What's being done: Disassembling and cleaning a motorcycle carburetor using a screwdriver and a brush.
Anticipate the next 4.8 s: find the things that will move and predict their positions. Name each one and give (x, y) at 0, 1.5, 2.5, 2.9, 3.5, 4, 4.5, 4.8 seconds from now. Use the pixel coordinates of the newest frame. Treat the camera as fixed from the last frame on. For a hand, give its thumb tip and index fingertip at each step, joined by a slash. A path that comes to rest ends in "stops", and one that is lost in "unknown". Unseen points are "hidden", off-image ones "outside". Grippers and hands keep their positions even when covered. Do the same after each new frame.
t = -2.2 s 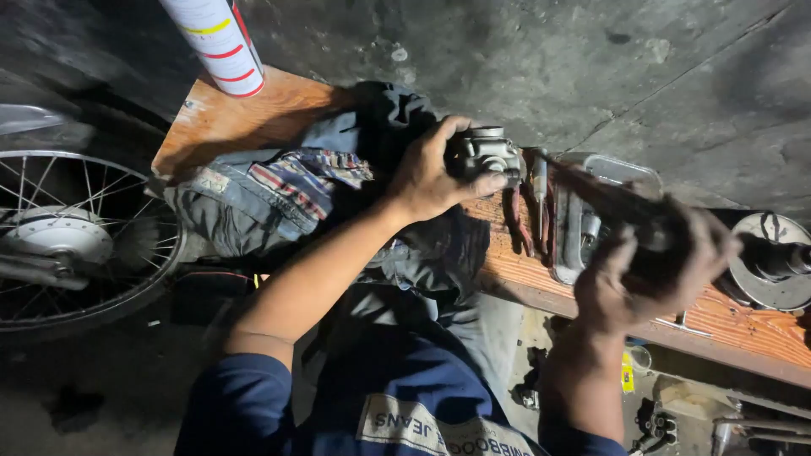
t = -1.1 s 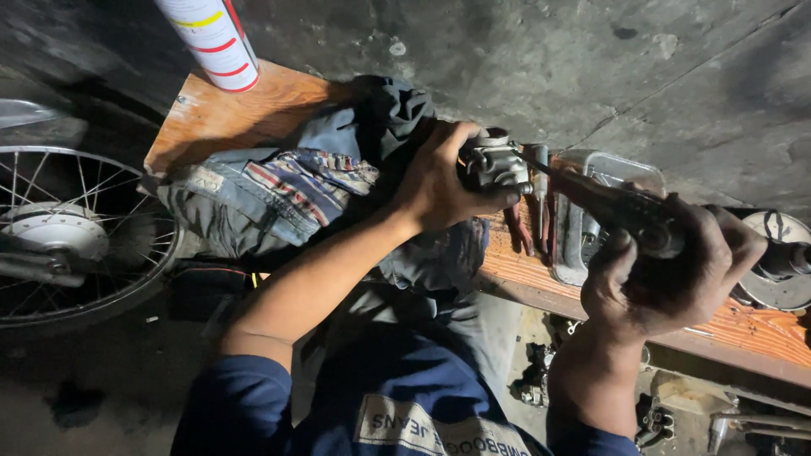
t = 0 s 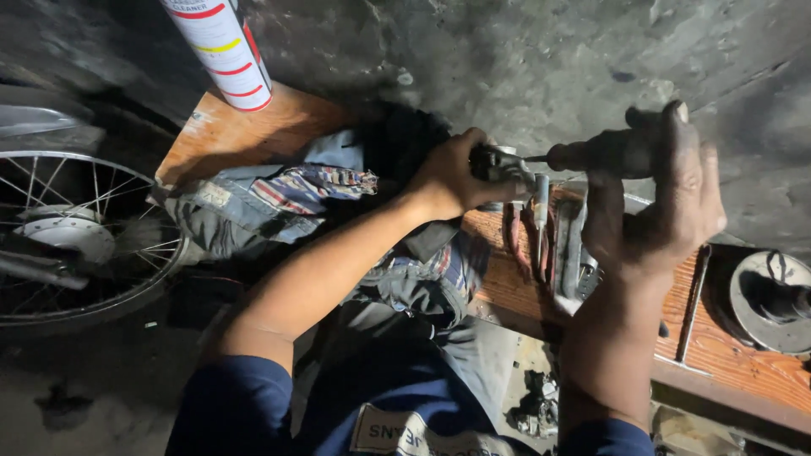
red-handled screwdriver: (593, 155) (596, 164) (598, 171) (596, 163) (596, 163) (594, 167) (594, 169) (595, 175)
left hand: (524, 192)/(496, 167) (524, 193)/(499, 148) (524, 196)/(500, 155) (525, 196)/(503, 162) (523, 198)/(502, 161) (523, 195)/(499, 171) (523, 192)/(501, 169) (525, 199)/(505, 162)
right hand: (601, 162)/(682, 112) (608, 185)/(670, 134) (583, 179)/(663, 143) (591, 170)/(679, 134) (592, 169)/(675, 141) (618, 191)/(666, 139) (614, 216)/(663, 137) (592, 201)/(650, 150)

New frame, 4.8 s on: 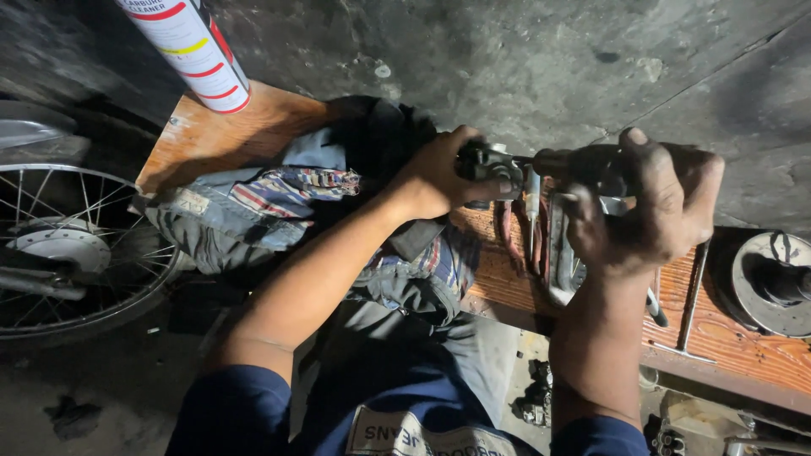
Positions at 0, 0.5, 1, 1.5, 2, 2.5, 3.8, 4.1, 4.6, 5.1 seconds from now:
metal carburetor: (489, 168) (489, 170) (490, 171) (489, 169) (489, 171) (487, 169) (472, 154) (467, 150) (461, 146) (456, 149)
red-handled screwdriver: (578, 165) (576, 170) (575, 175) (572, 175) (572, 177) (566, 168) (565, 177) (558, 182) (564, 188) (564, 190)
left hand: (510, 192)/(490, 153) (509, 196)/(488, 162) (512, 198)/(487, 162) (510, 197)/(488, 166) (511, 198)/(485, 166) (506, 195)/(485, 161) (497, 187)/(461, 141) (493, 186)/(445, 138) (495, 183)/(437, 137) (492, 183)/(428, 105)
right hand: (576, 193)/(634, 135) (567, 200)/(631, 140) (570, 204)/(629, 161) (554, 195)/(635, 155) (562, 199)/(629, 162) (565, 215)/(623, 153) (586, 218)/(647, 165) (583, 221)/(631, 178) (594, 238)/(645, 184) (616, 218)/(648, 175)

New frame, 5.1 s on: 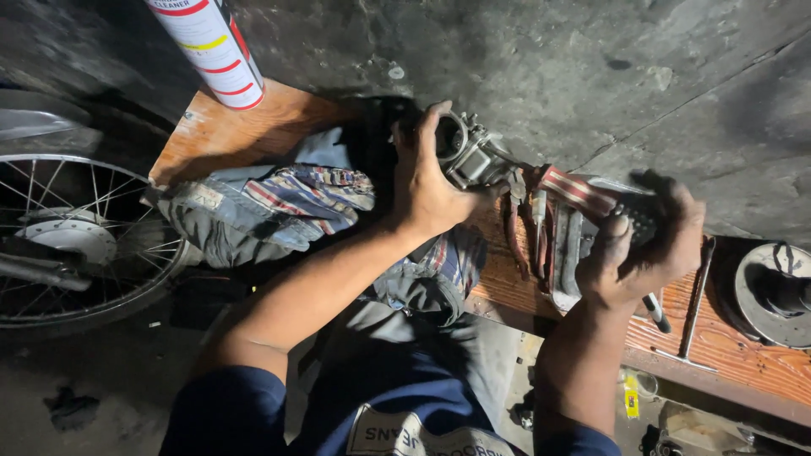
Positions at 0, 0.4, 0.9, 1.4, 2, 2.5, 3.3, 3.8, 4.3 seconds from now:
metal carburetor: (469, 149) (462, 144) (457, 138) (461, 137) (468, 126) (467, 129) stops
red-handled screwdriver: (575, 191) (565, 186) (559, 177) (564, 171) (577, 156) (575, 163) (569, 165) stops
left hand: (502, 184)/(443, 106) (494, 178)/(433, 110) (494, 174)/(426, 107) (493, 170)/(430, 108) (507, 154)/(438, 90) (506, 157)/(438, 93) (500, 156)/(433, 92) stops
right hand: (627, 220)/(659, 179) (620, 203)/(640, 168) (608, 211)/(647, 177) (616, 201)/(645, 173) (628, 181)/(642, 171) (623, 181)/(633, 170) (619, 187)/(620, 186) (619, 187)/(620, 189) (620, 187)/(616, 195)

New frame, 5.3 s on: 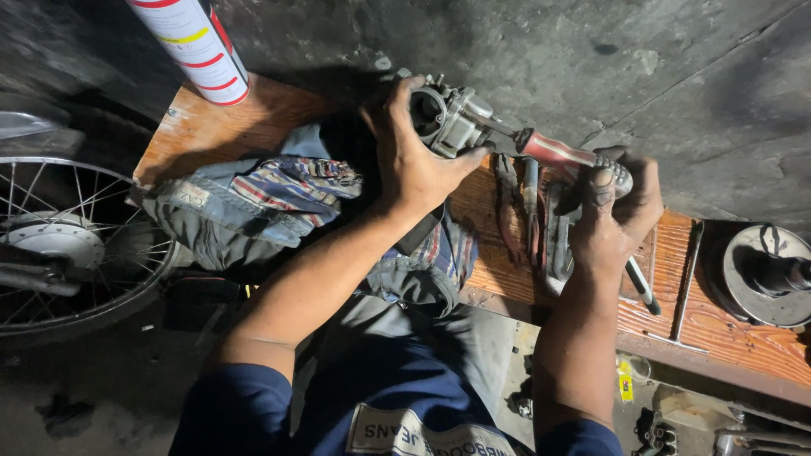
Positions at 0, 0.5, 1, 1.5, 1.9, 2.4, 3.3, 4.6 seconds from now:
metal carburetor: (449, 118) (451, 117) (463, 131) (486, 157) (509, 180) (506, 188) (505, 181) (503, 181)
red-handled screwdriver: (553, 149) (619, 163) (616, 183) (626, 184) (641, 180) (645, 183) (623, 167) (612, 162)
left hand: (488, 148)/(417, 83) (479, 158)/(415, 74) (480, 149)/(457, 112) (499, 170)/(489, 163) (541, 213)/(493, 183) (479, 250)/(510, 177) (477, 195)/(509, 145) (480, 190)/(512, 147)
right hand: (605, 173)/(602, 181) (677, 205)/(699, 178) (677, 194)/(721, 161) (696, 199)/(727, 156) (709, 195)/(746, 156) (714, 194)/(752, 163) (681, 170)/(711, 153) (667, 169)/(698, 146)

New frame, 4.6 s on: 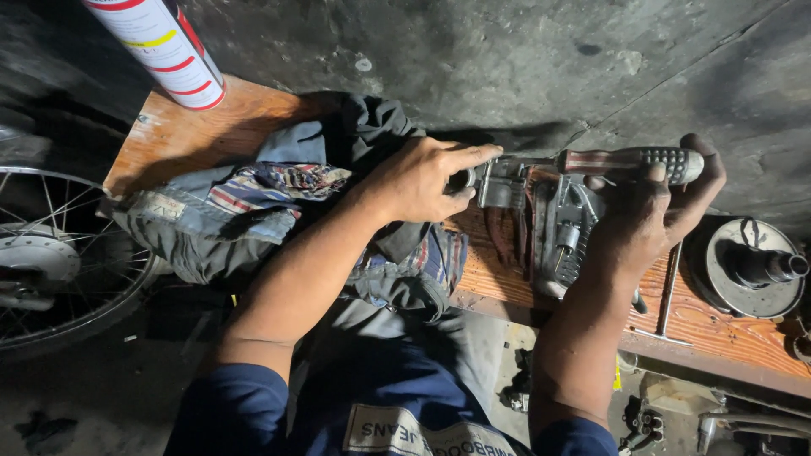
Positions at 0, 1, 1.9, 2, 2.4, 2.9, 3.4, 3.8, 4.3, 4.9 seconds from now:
left hand: (468, 192)/(500, 148) (469, 194)/(501, 150) (474, 200)/(501, 151) (474, 202)/(501, 153) (490, 205)/(504, 150) (508, 232)/(505, 147) (512, 221)/(508, 149) (507, 217)/(507, 153) stops
right hand: (655, 169)/(685, 146) (648, 159)/(683, 148) (644, 186)/(704, 129) (647, 163)/(714, 129) (663, 158)/(678, 146) (641, 164)/(674, 154) (644, 163)/(676, 158) (667, 160)/(693, 140) (672, 157)/(667, 155) (659, 163)/(688, 132)

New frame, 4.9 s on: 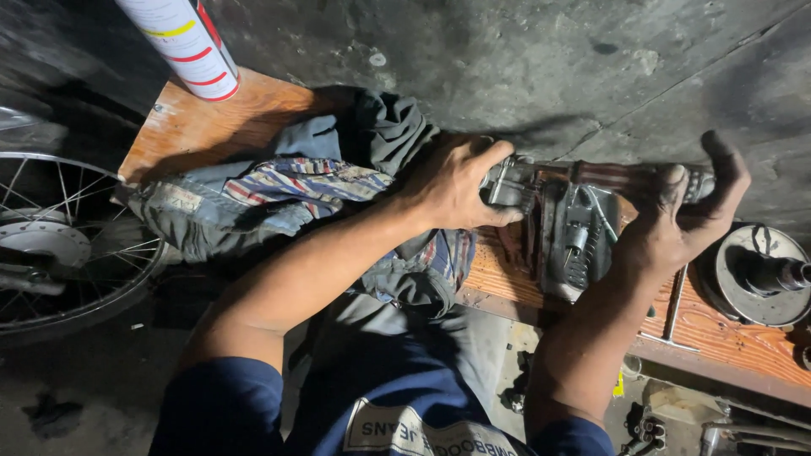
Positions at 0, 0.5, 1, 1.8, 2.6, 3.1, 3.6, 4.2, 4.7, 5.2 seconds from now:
right hand: (677, 170)/(707, 140) (655, 206)/(722, 147) (687, 173)/(677, 166) (703, 182)/(698, 152) (687, 189)/(719, 143) (701, 186)/(688, 159) (670, 175)/(691, 171) (655, 190)/(711, 162) (675, 194)/(715, 162) (680, 177)/(677, 183)

